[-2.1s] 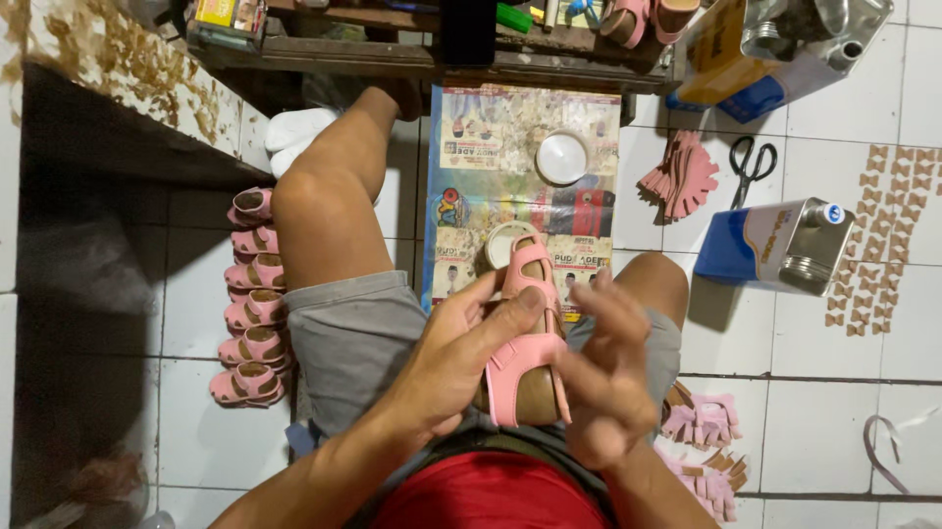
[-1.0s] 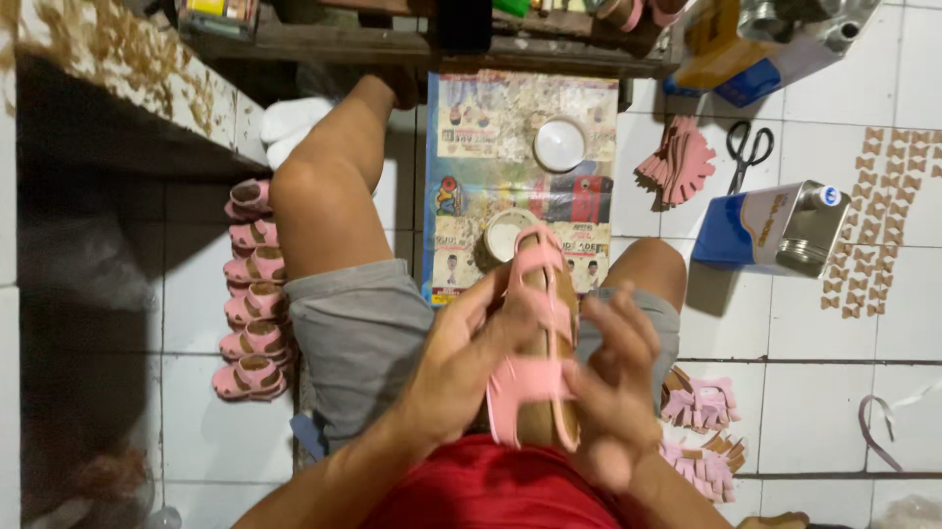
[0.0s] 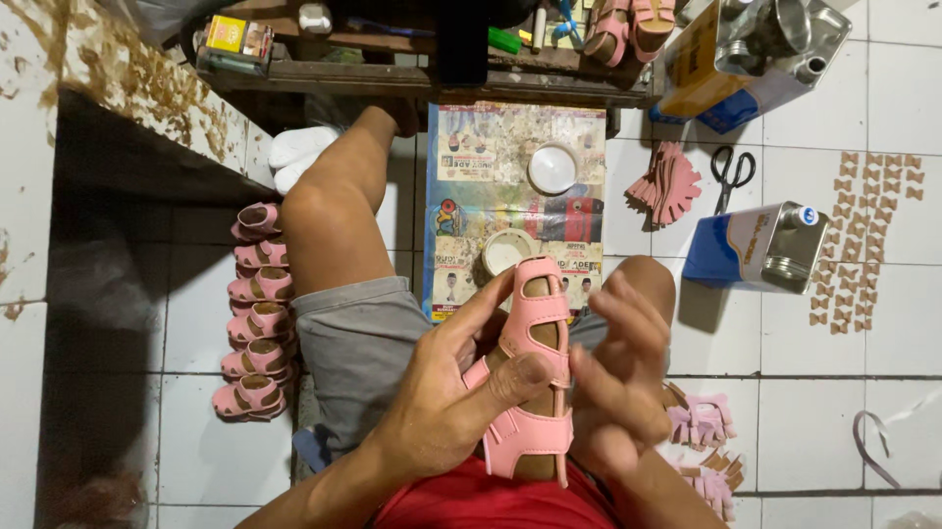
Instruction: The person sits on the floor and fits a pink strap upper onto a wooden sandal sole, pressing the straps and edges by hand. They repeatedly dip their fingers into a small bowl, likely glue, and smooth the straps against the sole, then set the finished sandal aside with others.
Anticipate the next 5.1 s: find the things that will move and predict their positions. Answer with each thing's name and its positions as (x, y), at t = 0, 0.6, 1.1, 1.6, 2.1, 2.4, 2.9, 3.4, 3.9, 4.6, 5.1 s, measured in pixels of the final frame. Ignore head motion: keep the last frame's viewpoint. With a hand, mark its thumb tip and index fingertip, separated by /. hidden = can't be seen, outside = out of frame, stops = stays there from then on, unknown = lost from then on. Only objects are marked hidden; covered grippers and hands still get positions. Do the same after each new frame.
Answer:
pink strap sandal on a last: (531, 370) (555, 397) (568, 388) (569, 381) (582, 397) (574, 394) (384, 304) (420, 325) (497, 351) (407, 324) (29, 488)
left hand: (541, 371)/(534, 271) (575, 438)/(566, 294) (578, 471)/(578, 303) (572, 456)/(589, 319) (525, 420)/(609, 384) (566, 417)/(611, 407) (345, 286)/(400, 244) (349, 269)/(426, 259) (455, 276)/(517, 299) (340, 274)/(413, 250) (145, 396)/(182, 338)
right hand: (621, 454)/(569, 353) (662, 463)/(606, 359) (697, 487)/(621, 364) (696, 490)/(628, 395) (690, 480)/(640, 397) (768, 457)/(667, 374) (508, 287)/(510, 267) (533, 295)/(528, 299) (527, 395)/(512, 286) (439, 461)/(487, 286) outside

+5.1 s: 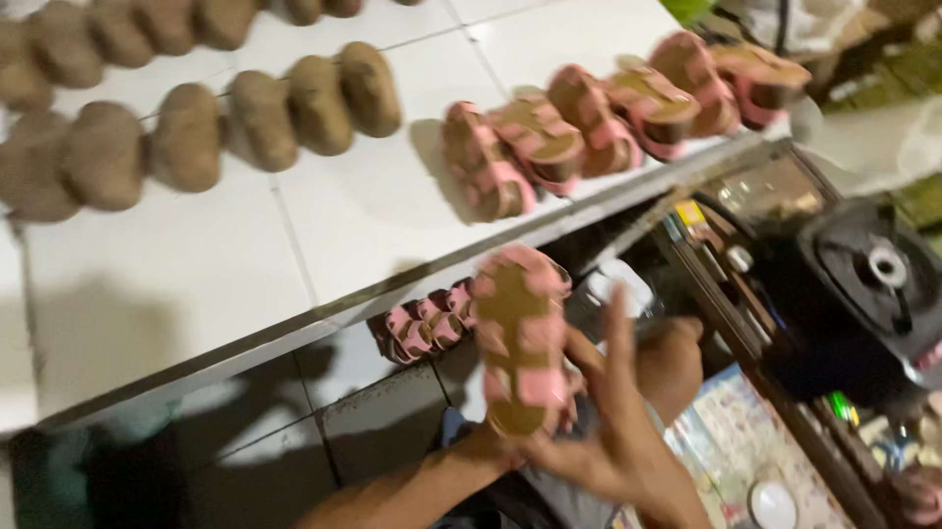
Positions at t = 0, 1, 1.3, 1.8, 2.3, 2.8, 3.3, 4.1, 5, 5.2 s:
pink strap sandal on a last: (520, 341) (379, 227) (379, 227) hidden hidden hidden hidden hidden hidden hidden
pink strap sandal on a last: (550, 284) (550, 284) (550, 284) (556, 282) (558, 326) outside outside outside stops
left hand: (563, 357)/(589, 349) (531, 331)/(529, 353) (570, 275)/(564, 288) (584, 262)/(589, 264) (615, 325)/(627, 324) outside outside outside outside outside
right hand: (519, 442)/(620, 286) (709, 516)/(760, 485) outside outside outside/(722, 517) outside outside outside outside outside

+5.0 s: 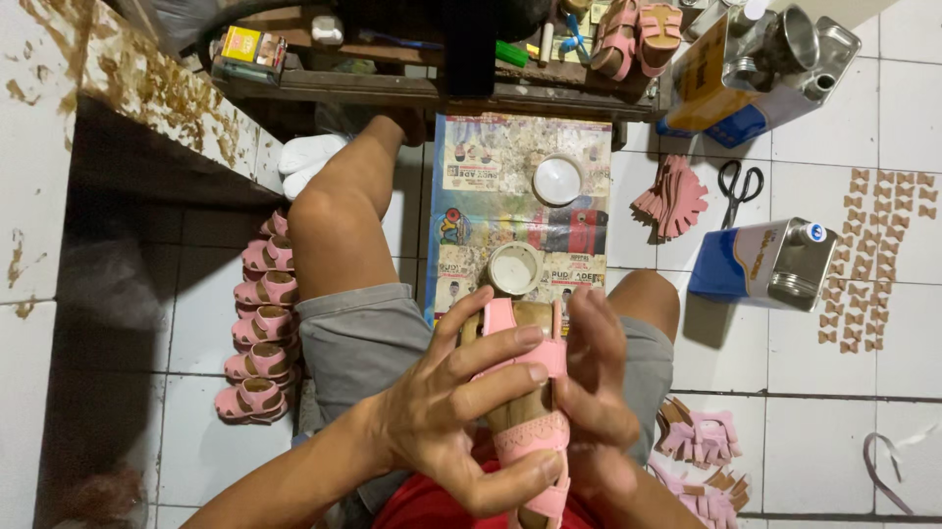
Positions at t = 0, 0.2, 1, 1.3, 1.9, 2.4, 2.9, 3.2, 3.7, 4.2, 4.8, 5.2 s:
pink strap sandal on a last: (525, 404) (522, 403) (522, 399) (520, 388) (520, 380) (520, 381) (523, 355) (488, 328) (438, 338) (519, 346) (539, 372) (531, 374)
left hand: (552, 460)/(548, 477) (549, 464)/(544, 478) (542, 431)/(540, 448) (538, 409)/(536, 424) (535, 401)/(536, 410) (537, 401)/(538, 405) (534, 367)/(536, 361) (489, 344)/(492, 319) (457, 359)/(424, 318) (515, 355)/(528, 323) (519, 397)/(536, 317) (540, 430)/(537, 309)
right hand: (556, 467)/(549, 383) (605, 452)/(595, 384) (620, 477)/(558, 371) (632, 475)/(557, 382) (569, 442)/(548, 382) (623, 464)/(550, 371) (609, 406)/(540, 343) (562, 312)/(544, 299) (527, 302)/(544, 306) (598, 406)/(550, 329) (561, 373)/(536, 323) (627, 483)/(586, 391)

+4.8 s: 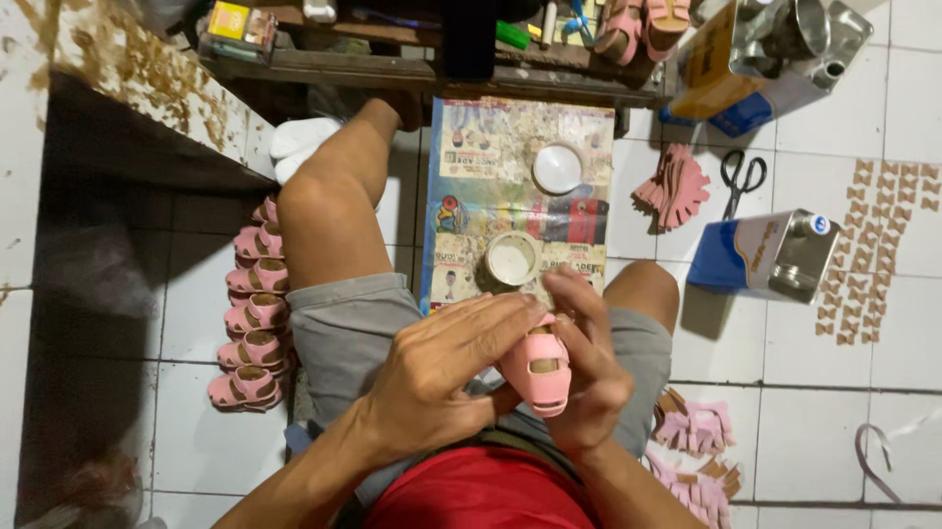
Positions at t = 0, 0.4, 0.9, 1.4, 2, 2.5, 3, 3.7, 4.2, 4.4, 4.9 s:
pink strap sandal on a last: (536, 364) (527, 368) (528, 378) (446, 327) (463, 351) (522, 371) (541, 362) (523, 315) (503, 310) (498, 309) (501, 321)
left hand: (516, 391)/(534, 308) (536, 425)/(535, 300) (542, 445)/(548, 318) (451, 340)/(466, 272) (478, 376)/(462, 265) (553, 416)/(522, 264) (562, 347)/(564, 250) (530, 269)/(546, 248) (497, 255)/(526, 260) (492, 254)/(518, 246) (499, 265)/(527, 290)
right hand: (560, 366)/(533, 314) (626, 481)/(585, 386) (614, 457)/(569, 361) (529, 285)/(526, 269) (574, 322)/(538, 286) (616, 374)/(564, 291) (645, 419)/(581, 304) (612, 375)/(544, 297) (578, 434)/(539, 339) (584, 423)/(538, 338) (581, 445)/(526, 350)

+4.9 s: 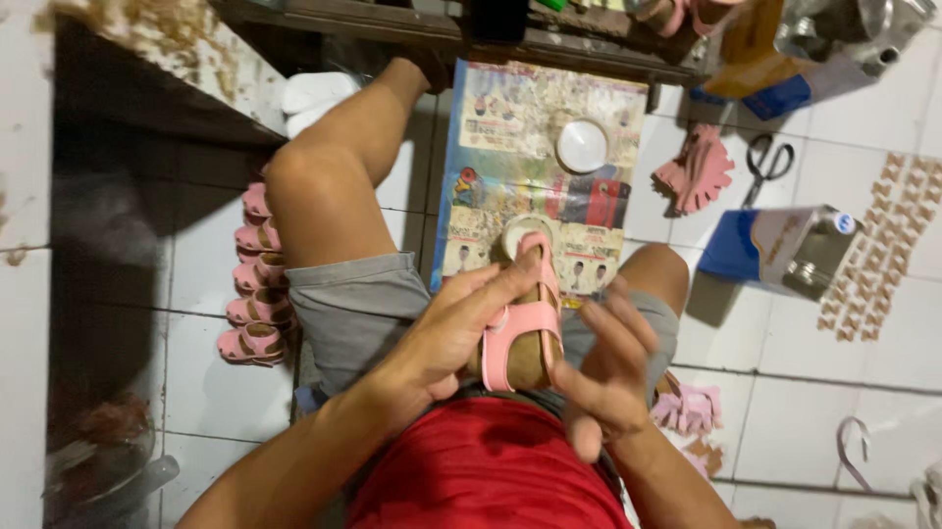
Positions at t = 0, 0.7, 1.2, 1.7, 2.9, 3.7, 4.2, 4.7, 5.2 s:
pink strap sandal on a last: (524, 316) (535, 325) (541, 342) (547, 352) (576, 372) (607, 375) (599, 367) (431, 274) (474, 306)
left hand: (528, 262)/(551, 285) (529, 266)/(571, 294) (557, 336)/(545, 242) (561, 346)/(556, 254) (589, 439)/(590, 274) (579, 426)/(627, 318) (559, 391)/(609, 350) (379, 252)/(428, 205) (423, 249)/(490, 235)
right hand: (600, 450)/(549, 349) (585, 482)/(554, 381) (617, 512)/(577, 387) (632, 479)/(580, 366) (697, 482)/(633, 360) (706, 479)/(642, 358) (768, 465)/(653, 375) (527, 274)/(537, 244) (615, 303)/(577, 290)

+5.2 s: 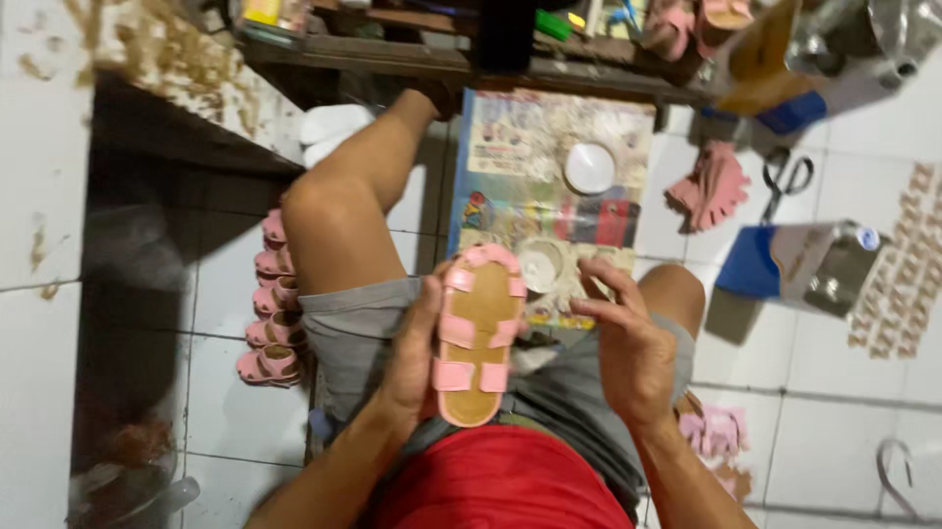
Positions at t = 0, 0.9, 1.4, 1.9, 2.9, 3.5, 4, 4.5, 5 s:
pink strap sandal on a last: (477, 335) (493, 365) (321, 333) (209, 326) outside outside stops
left hand: (425, 279)/(493, 262) (448, 306)/(499, 298) (161, 392)/(218, 293) outside outside outside (268, 300)/(281, 296) (209, 321)/(194, 345) (202, 367)/(194, 343)
right hand: (622, 329)/(584, 316) (507, 426)/(504, 295) (364, 446)/(424, 282) (270, 394)/(204, 245) outside outside (533, 253)/(552, 206) (599, 289)/(625, 246) (572, 294)/(580, 262)

